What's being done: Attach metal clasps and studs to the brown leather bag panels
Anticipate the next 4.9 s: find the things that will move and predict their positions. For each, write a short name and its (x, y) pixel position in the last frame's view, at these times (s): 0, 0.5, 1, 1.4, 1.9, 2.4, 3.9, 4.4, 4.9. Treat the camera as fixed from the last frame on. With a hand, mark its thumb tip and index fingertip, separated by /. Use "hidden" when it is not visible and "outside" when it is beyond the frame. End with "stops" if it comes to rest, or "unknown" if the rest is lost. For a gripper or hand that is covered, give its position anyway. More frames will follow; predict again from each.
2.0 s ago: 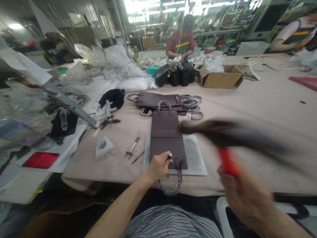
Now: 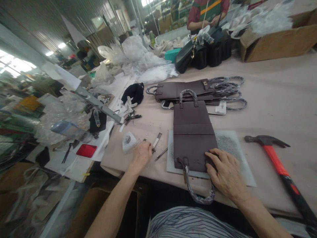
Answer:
claw hammer with red and black handle: (281, 171) (281, 171) (281, 171) (281, 171) (281, 171) (281, 171) (257, 193) (273, 181) (286, 171)
flat dark metal punch: (144, 141) (142, 149) stops
thin round metal punch: (161, 154) (164, 149) (189, 152) (190, 153) (192, 158) (195, 156) (197, 161) (201, 156) (199, 157)
left hand: (151, 147)/(151, 147) (160, 153)/(159, 155) (194, 153)/(194, 156) (192, 154)/(194, 156) (194, 159)/(198, 161) (195, 157)/(199, 160) (198, 161)/(202, 164) (204, 160)/(205, 160) (202, 160)/(201, 161)
right hand: (209, 163)/(206, 154) (209, 163)/(206, 155) (209, 164)/(206, 155) (209, 164)/(206, 156) (210, 164)/(206, 155) (230, 165)/(229, 156) (253, 193)/(266, 206) unknown

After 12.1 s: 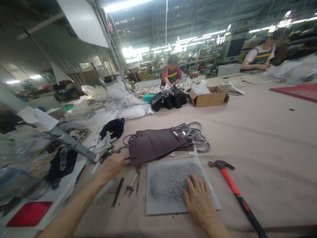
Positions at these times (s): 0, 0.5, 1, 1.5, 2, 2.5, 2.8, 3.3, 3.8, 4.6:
brown leather bag panel with metal clasp: (155, 144) (150, 190) (145, 194) (163, 164) (166, 163) (169, 161) stops
flat dark metal punch: (118, 192) (118, 192) (118, 192) (118, 192) (118, 192) (116, 181) (117, 189) (117, 184) (117, 188) (117, 188)
two-pronged silver metal tool: (133, 182) (133, 182) (133, 182) (133, 182) (133, 182) (133, 182) (133, 182) (133, 182) (133, 182) (130, 176)
right hand: (187, 189)/(185, 180) (192, 155)/(193, 154) (199, 168)/(201, 168) (182, 233)/(182, 235) (176, 233)/(175, 233) (182, 222)/(183, 226) (184, 225)/(186, 229) (186, 222)/(187, 227) (183, 224)/(187, 220) (173, 198)/(170, 181)

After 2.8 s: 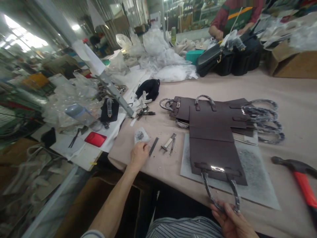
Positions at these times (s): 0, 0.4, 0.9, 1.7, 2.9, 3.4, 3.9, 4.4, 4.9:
two-pronged silver metal tool: (168, 143) (168, 143) (168, 143) (166, 140) (188, 157) (189, 157) (184, 157) (190, 164) (191, 164)
left hand: (147, 145)/(148, 146) (153, 145)/(153, 145) (151, 149)/(150, 149) (168, 147)/(167, 147) (198, 161)/(197, 159) (199, 161)/(199, 159) (195, 161)/(194, 159) (200, 166)/(201, 164) (202, 166)/(202, 165)
right hand: (225, 204)/(223, 206) (228, 203)/(223, 204) (231, 207)/(230, 202) (214, 176)/(212, 160) stops

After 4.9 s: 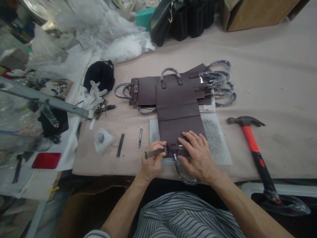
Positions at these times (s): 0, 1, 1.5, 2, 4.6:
two-pronged silver metal tool: (156, 152) (154, 149) (152, 148) (153, 150) (149, 148)
left hand: (164, 152)/(164, 150) (163, 149)/(162, 147) (161, 149)/(160, 147) (162, 150)/(161, 149) (157, 152)/(157, 149)

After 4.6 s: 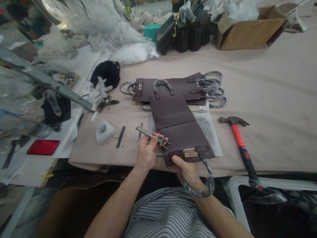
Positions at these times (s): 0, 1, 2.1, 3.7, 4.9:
claw hammer with red and black handle: (242, 147) (242, 147) (242, 147) (246, 152) (227, 144)
brown leather bag panel with metal clasp: hidden (177, 123) (178, 115) (177, 118) (177, 118)
two-pronged silver metal tool: (151, 136) (149, 144) (159, 130) (165, 134) (168, 135)
left hand: (159, 136)/(157, 137) (160, 147)/(159, 146) (165, 135)/(165, 135) (170, 140)/(170, 139) (169, 140)/(172, 140)

